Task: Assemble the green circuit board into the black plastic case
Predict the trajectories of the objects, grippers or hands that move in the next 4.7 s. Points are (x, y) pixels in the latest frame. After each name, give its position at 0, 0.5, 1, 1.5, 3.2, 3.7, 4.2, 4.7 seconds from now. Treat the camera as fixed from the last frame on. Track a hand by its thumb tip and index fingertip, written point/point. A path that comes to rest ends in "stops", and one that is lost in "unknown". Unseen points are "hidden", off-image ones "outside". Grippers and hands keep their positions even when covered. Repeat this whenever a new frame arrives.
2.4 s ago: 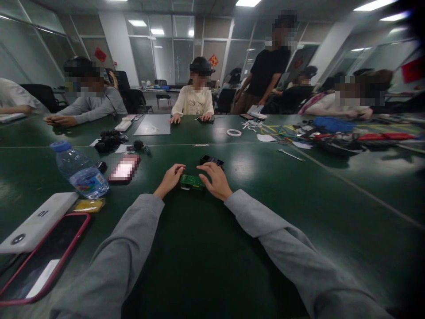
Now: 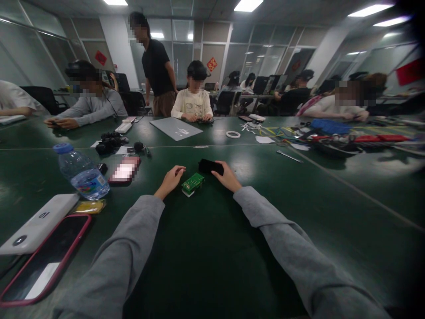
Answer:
green circuit board: (193, 183) (193, 183) (193, 183) (193, 185) hidden hidden hidden (197, 171)
black plastic case: (211, 167) (250, 178) (355, 205) (355, 205) (355, 205) (264, 188) (222, 180) (198, 175)
left hand: (183, 170)/(186, 168) (183, 171)/(186, 169) (183, 171)/(185, 169) (183, 170)/(186, 169) (183, 171)/(186, 170) (183, 171)/(186, 170) (183, 171)/(186, 171) (176, 163)/(182, 164)

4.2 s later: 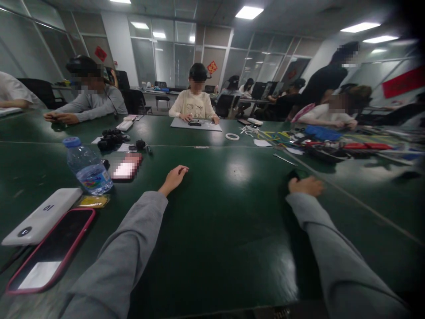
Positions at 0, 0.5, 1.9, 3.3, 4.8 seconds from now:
green circuit board: hidden (199, 170) hidden (193, 182) hidden
black plastic case: (224, 178) (200, 173) (199, 177) (193, 186) (198, 173)
left hand: (186, 169)/(189, 169) (180, 161)/(185, 163) (182, 163)/(186, 164) stops

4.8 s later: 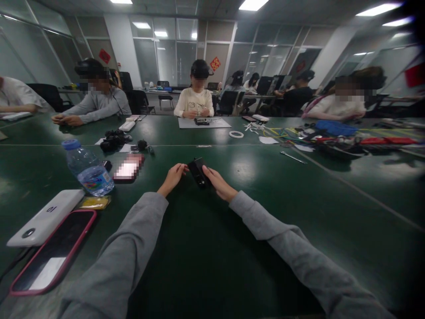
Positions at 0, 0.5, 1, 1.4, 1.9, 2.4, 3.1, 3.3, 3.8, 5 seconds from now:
black plastic case: (199, 174) (207, 174) (206, 174) (205, 175) (202, 175) (194, 180) (198, 182) (198, 181) (197, 182) (195, 183)
left hand: (184, 165)/(188, 168) (185, 165)/(189, 168) (185, 166)/(189, 169) (185, 166)/(190, 169) (186, 166)/(189, 170) (186, 166)/(190, 169) (193, 170)/(193, 170) (192, 170)/(193, 171) (189, 168)/(193, 171) (184, 174)/(187, 175)
right hand: (203, 169)/(198, 171) (211, 167)/(199, 171) (210, 167)/(201, 172) (209, 167)/(200, 172) (206, 169)/(199, 170) (193, 185)/(194, 170) (208, 171)/(205, 172) (208, 172)/(204, 174) (208, 173)/(203, 175) (208, 176)/(205, 177)

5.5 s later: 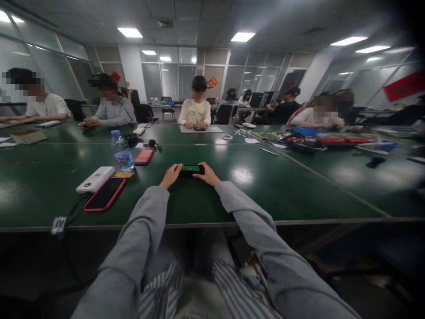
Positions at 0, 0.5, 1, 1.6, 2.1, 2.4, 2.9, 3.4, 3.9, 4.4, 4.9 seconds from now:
left hand: (181, 165)/(182, 167) (185, 167)/(183, 165) (187, 171)/(184, 165) (187, 173)/(183, 163) (187, 176)/(185, 165) (187, 174)/(184, 164) (186, 168)/(185, 165) (185, 168)/(185, 165) (184, 170)/(184, 164) (184, 170)/(184, 165) (183, 165)/(184, 163)
right hand: (194, 175)/(197, 165) (194, 172)/(197, 165) (197, 168)/(198, 164) (197, 169)/(198, 164) (196, 171)/(198, 164) (197, 170)/(198, 163) (197, 167)/(198, 164) (198, 166)/(198, 164) (198, 165)/(198, 164) (197, 167)/(198, 164) (195, 171)/(197, 163)

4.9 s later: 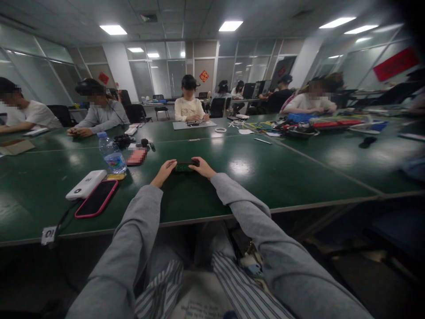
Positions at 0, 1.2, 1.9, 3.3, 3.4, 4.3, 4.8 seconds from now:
black plastic case: (185, 167) (186, 164) (184, 166) (185, 165) (185, 165) (185, 159) (186, 158)
left hand: (176, 162)/(177, 160) (176, 164)/(177, 162) (178, 165)/(179, 163) (152, 155)/(168, 151) (153, 154)/(168, 152) (181, 155)/(178, 150) (183, 149)/(181, 145)
right hand: (189, 167)/(191, 159) (185, 175)/(186, 161) (190, 159)/(190, 160) (211, 145)/(196, 146) (209, 146)/(195, 146) (192, 150)/(189, 149) (190, 152)/(188, 146)

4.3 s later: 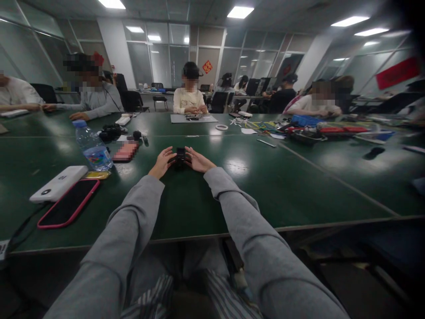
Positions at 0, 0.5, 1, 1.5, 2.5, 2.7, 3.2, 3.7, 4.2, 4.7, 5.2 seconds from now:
black plastic case: (181, 158) (182, 155) (184, 157) (186, 161) (187, 173) stops
left hand: (176, 154)/(173, 147) (179, 146)/(177, 141) (181, 137)/(184, 140) (182, 132)/(184, 137) (176, 133)/(173, 139) (176, 135)/(174, 142) (178, 143)/(178, 150) (179, 145)/(177, 153) (180, 147)/(175, 154) (177, 147)/(173, 154) (174, 150)/(170, 154)
right hand: (189, 149)/(185, 147) (187, 150)/(184, 143) (185, 142)/(182, 137) (185, 137)/(181, 134) (184, 134)/(183, 136) (183, 134)/(183, 138) (180, 144)/(179, 149) (184, 145)/(188, 149) (185, 145)/(191, 151) (187, 143)/(193, 151) (192, 147)/(196, 151)

